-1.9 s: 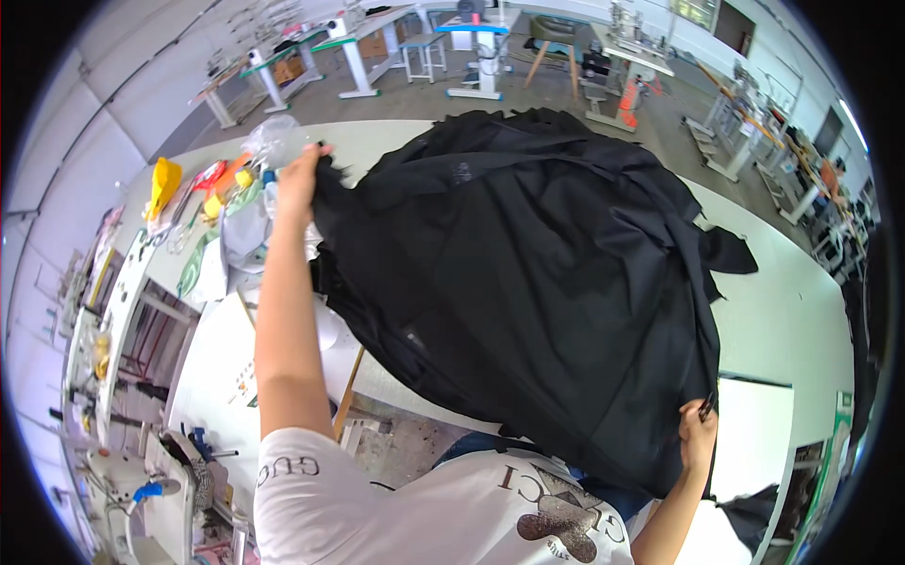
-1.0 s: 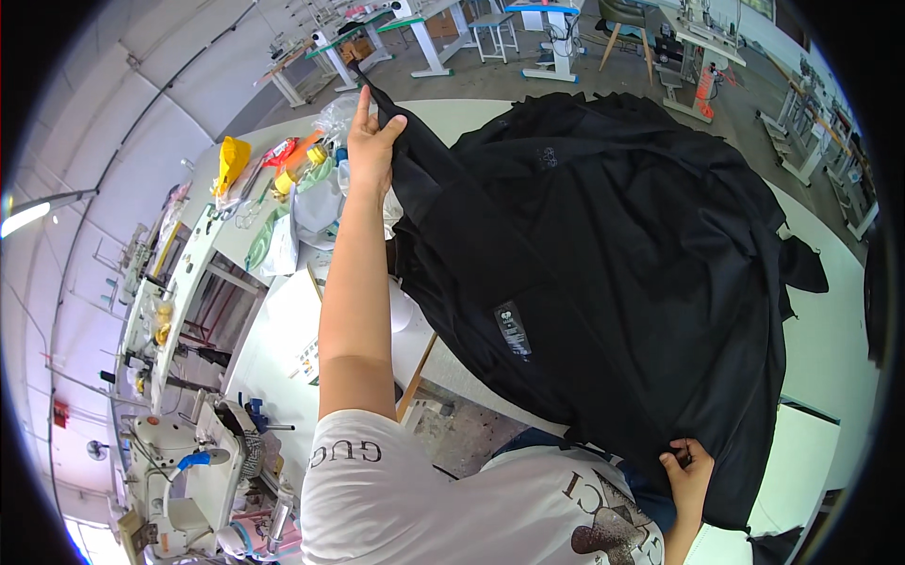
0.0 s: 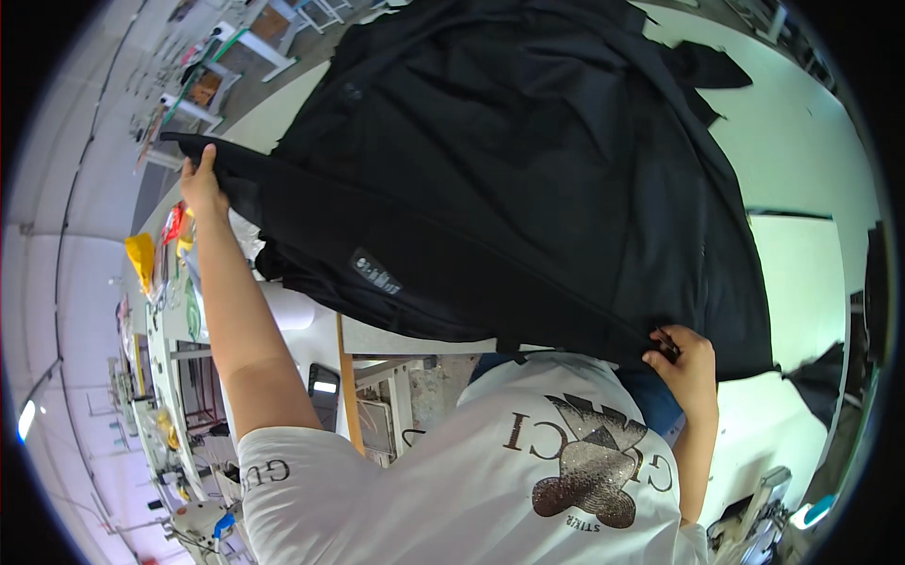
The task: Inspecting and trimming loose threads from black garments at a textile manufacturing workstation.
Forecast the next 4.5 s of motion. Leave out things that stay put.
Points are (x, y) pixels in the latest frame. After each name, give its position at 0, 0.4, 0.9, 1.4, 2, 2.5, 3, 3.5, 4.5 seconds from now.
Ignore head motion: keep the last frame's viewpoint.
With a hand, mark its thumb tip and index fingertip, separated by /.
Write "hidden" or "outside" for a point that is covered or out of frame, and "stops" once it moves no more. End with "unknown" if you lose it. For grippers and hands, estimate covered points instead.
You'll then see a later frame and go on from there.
black garment: (516, 212) (594, 234) (728, 270) stops
black garment: (820, 381) (820, 381) (820, 381) (820, 381) (824, 385) (830, 390) hidden (790, 504) (137, 87)
thread snips: (667, 346) (751, 374) (765, 428) (768, 412) (760, 394) (768, 378) hidden hidden hidden
left hand: (212, 145)/(203, 141) (287, 69)/(269, 55) (752, 316)/(759, 300) (715, 339)/(723, 326) (784, 367)/(770, 354) (795, 377)/(792, 374) unknown
right hand: (652, 357)/(662, 335) (739, 363)/(748, 356) (768, 423)/(762, 411) (771, 417)/(766, 400) (762, 399)/(749, 393) (765, 383)/(757, 376) (827, 417)/(837, 405) (818, 418)/(828, 431) (713, 396)/(757, 331)

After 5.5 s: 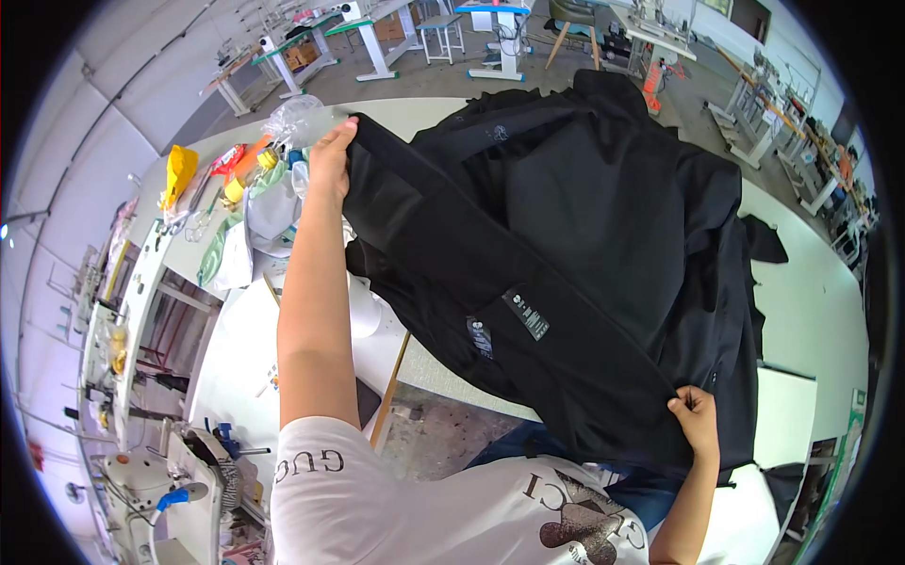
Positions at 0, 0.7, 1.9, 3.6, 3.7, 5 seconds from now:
black garment: (573, 268) (566, 286) (587, 281) stops
black garment: (785, 487) (785, 487) (796, 489) (830, 438) (829, 422) (835, 171)
left hand: (352, 122)/(356, 121) (373, 116)/(374, 104) (748, 467)/(748, 451) unknown
right hand: (672, 403)/(675, 405) (692, 459)/(700, 447) (745, 471)/(732, 474) (738, 483)/(740, 476) (740, 492)/(747, 485) unknown

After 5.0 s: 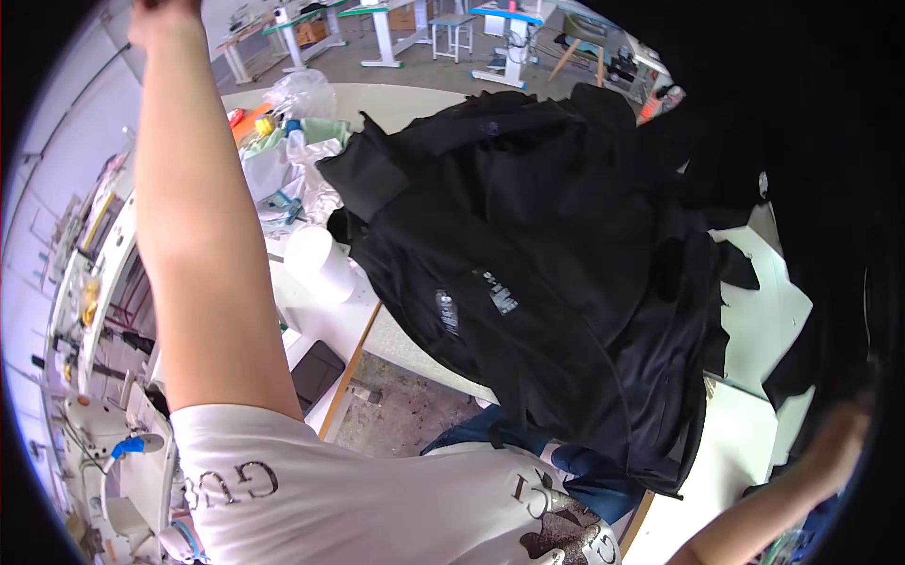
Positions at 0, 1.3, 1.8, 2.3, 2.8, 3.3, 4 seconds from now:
black garment: (799, 184) (539, 249) (549, 271) (616, 294) stops
black garment: hidden (738, 483) (738, 483) (738, 483) (738, 483) (744, 494) (746, 507)
thread snips: hidden (646, 415) (655, 424) (694, 465) (697, 502) (704, 466) hidden
right hand: (852, 390)/(855, 379) (630, 423)/(635, 415) (639, 427)/(639, 419) (680, 462)/(685, 448) (695, 499)/(692, 487) (707, 469)/(696, 460) (722, 495)/(733, 491)

